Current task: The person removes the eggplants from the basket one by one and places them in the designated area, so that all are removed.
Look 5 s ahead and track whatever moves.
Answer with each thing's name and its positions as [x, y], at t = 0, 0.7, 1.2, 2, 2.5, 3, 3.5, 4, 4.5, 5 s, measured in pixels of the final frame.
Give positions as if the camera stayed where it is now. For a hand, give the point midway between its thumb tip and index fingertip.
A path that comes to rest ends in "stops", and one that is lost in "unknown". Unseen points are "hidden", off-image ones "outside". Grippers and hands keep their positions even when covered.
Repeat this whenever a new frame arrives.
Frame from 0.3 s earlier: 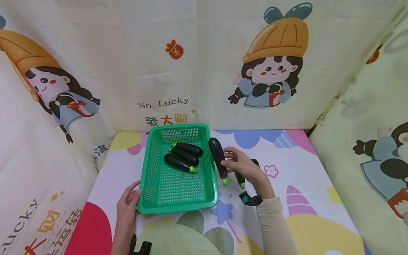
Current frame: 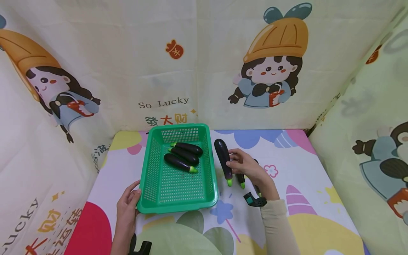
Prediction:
dark purple eggplant: [224, 161] [238, 164] [245, 166] [256, 167] [260, 168] [264, 168] [265, 171] stops
right hand: [227, 159] [240, 164] [249, 165] [260, 166] [263, 166] [268, 168] [269, 170] stops

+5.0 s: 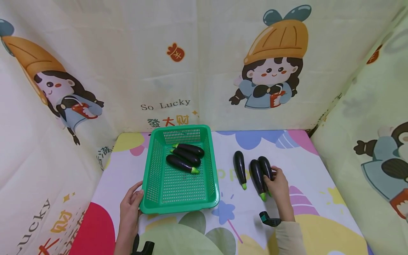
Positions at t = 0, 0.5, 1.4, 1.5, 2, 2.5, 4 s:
right hand: [271, 173] [273, 170] [256, 163] [254, 162] [242, 157] [228, 154] [193, 141]

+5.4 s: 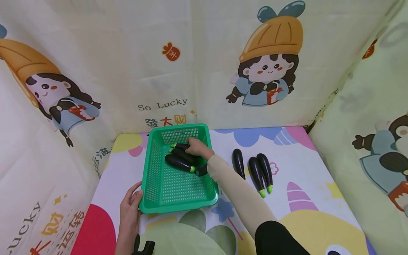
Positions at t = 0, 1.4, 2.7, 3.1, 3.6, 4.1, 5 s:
dark purple eggplant: [186, 147] [188, 133] [225, 135] [232, 136] [239, 142] [242, 146] [242, 147]
right hand: [185, 147] [190, 131] [228, 132] [234, 134] [242, 141] [247, 145] [246, 145]

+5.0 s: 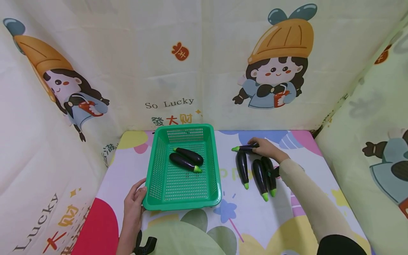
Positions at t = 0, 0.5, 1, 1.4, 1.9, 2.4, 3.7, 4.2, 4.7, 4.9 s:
dark purple eggplant: [189, 155] [189, 155] [189, 155] [189, 155] [189, 155] [189, 155] [187, 153] [188, 148] [199, 148] [209, 150]
right hand: [251, 147] [246, 142] [228, 139] [211, 141] [194, 148] [189, 151] [188, 153] [190, 149] [202, 149] [212, 152]

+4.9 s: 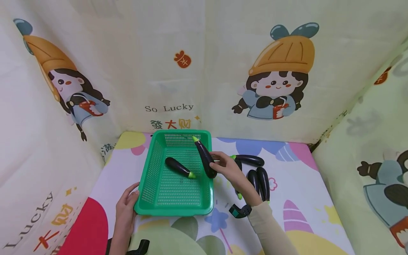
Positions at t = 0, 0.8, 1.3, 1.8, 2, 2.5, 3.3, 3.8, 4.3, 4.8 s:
dark purple eggplant: [205, 157] [231, 178] [253, 183] [269, 190] [276, 192] [279, 194] [274, 192] stops
right hand: [208, 160] [237, 183] [258, 188] [276, 196] [283, 196] [289, 199] [284, 196] stops

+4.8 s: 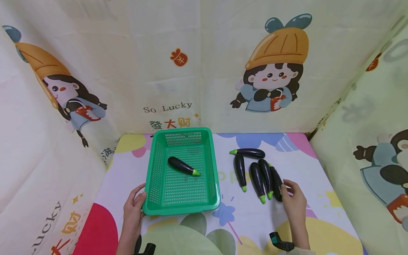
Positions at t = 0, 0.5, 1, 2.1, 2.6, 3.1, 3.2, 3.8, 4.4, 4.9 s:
right hand: [286, 184] [263, 179] [238, 177] [197, 171] [188, 168] [187, 165] [186, 167] [187, 169] [189, 172] [190, 173]

